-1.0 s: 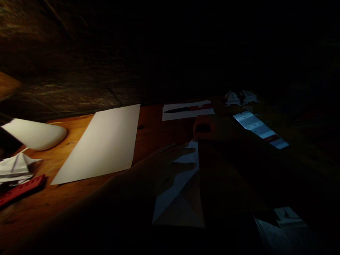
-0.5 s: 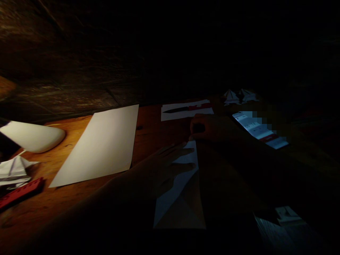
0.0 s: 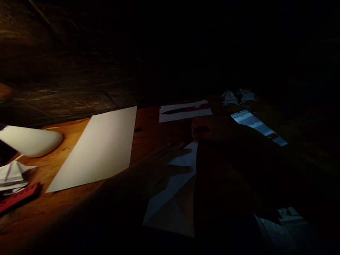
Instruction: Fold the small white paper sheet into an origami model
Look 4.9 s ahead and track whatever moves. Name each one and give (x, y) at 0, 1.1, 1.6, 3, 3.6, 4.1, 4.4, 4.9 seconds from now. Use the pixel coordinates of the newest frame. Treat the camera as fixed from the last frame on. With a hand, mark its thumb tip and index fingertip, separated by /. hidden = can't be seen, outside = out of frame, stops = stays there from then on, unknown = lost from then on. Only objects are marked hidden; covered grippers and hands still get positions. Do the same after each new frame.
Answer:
left hand: (161, 175)/(192, 172) (159, 178)/(193, 170) (161, 178)/(193, 170) (162, 177)/(193, 170) (164, 178)/(193, 170) (163, 177)/(194, 171) (165, 177)/(193, 171) (179, 182)/(184, 167)

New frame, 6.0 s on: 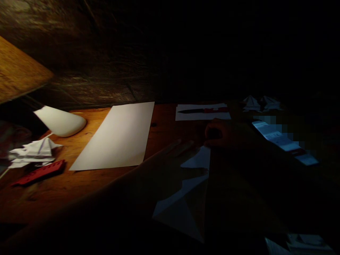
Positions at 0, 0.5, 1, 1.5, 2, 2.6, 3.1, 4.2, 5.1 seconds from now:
small creased white paper sheet: (187, 197) (192, 199) (194, 200) (194, 199) (193, 198) (191, 197) (191, 194) (197, 198) (197, 198)
left hand: (181, 181)/(206, 174) (192, 184)/(205, 172) (193, 183)/(203, 172) (193, 183)/(202, 172) (191, 180)/(202, 171) (187, 182)/(204, 168) (181, 183)/(183, 168) (195, 199)/(206, 176) (201, 201)/(207, 175)
right hand: (204, 142)/(207, 138) (205, 143)/(208, 138) (204, 143)/(205, 139) (206, 140)/(207, 126) (205, 140)/(207, 125) (204, 140)/(206, 125) (204, 141)/(206, 126) (204, 141)/(206, 125) (199, 144)/(199, 122)

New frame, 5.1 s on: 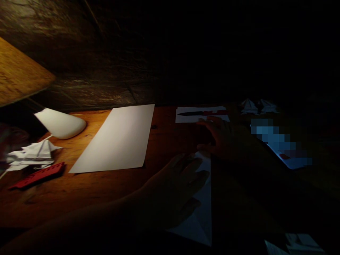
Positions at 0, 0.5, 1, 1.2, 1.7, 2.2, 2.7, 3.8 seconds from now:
small creased white paper sheet: (198, 200) (198, 198) (196, 197) (193, 197) (191, 191) (184, 181) (185, 176) (205, 181)
left hand: (202, 203)/(207, 176) (199, 207)/(195, 183) (192, 193)/(181, 193) (191, 179)/(189, 171) (187, 166)/(191, 159) (180, 150)/(177, 154) (184, 152)/(183, 141) (183, 147)/(182, 140)
right hand: (198, 146)/(199, 124) (203, 143)/(200, 124) (203, 143)/(201, 125) (203, 143)/(202, 126) (203, 136)/(200, 137) (197, 149)/(197, 141) (196, 142)/(197, 129) (196, 150)/(194, 143)

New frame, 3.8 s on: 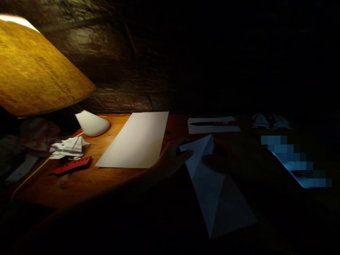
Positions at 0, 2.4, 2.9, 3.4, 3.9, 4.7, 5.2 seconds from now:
small creased white paper sheet: (214, 188) (217, 196) (217, 197) (212, 189) (201, 176) (197, 166) (200, 156)
left hand: (194, 153)/(193, 147) (192, 174)/(191, 178) (189, 180)/(187, 175) (197, 176)/(196, 147) (193, 151)/(190, 148) (192, 146)/(189, 144) (190, 146)/(187, 145)

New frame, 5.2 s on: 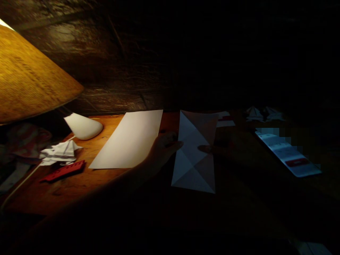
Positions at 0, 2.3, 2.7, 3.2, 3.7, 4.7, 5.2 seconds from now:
small creased white paper sheet: (195, 152) hidden (203, 159) (197, 150) (193, 145) (199, 148) (198, 162)
left hand: (185, 143)/(182, 143) (179, 142)/(180, 143) (182, 147)/(183, 145) (187, 144)/(175, 127) (189, 147)/(188, 145) (184, 145)/(184, 145) (185, 146)/(184, 145)

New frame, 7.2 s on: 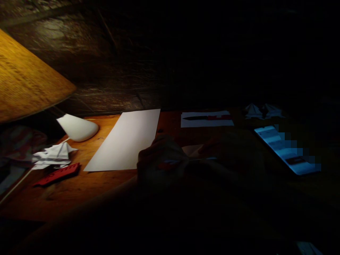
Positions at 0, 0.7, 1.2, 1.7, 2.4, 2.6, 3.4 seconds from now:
small creased white paper sheet: (192, 154) (190, 158) (191, 155) (198, 159) (203, 170) (204, 169) (205, 166)
left hand: (187, 156)/(182, 162) (188, 152)/(184, 155) (185, 149)/(182, 152) (181, 144)/(180, 150) (182, 145)/(175, 150) (182, 145)/(177, 149) (185, 165)/(202, 162)
right hand: (206, 160)/(202, 163) (205, 148)/(208, 154) (208, 146)/(209, 150) (207, 140)/(210, 143) (207, 139)/(224, 147) (206, 140)/(213, 144) (206, 144)/(211, 147)

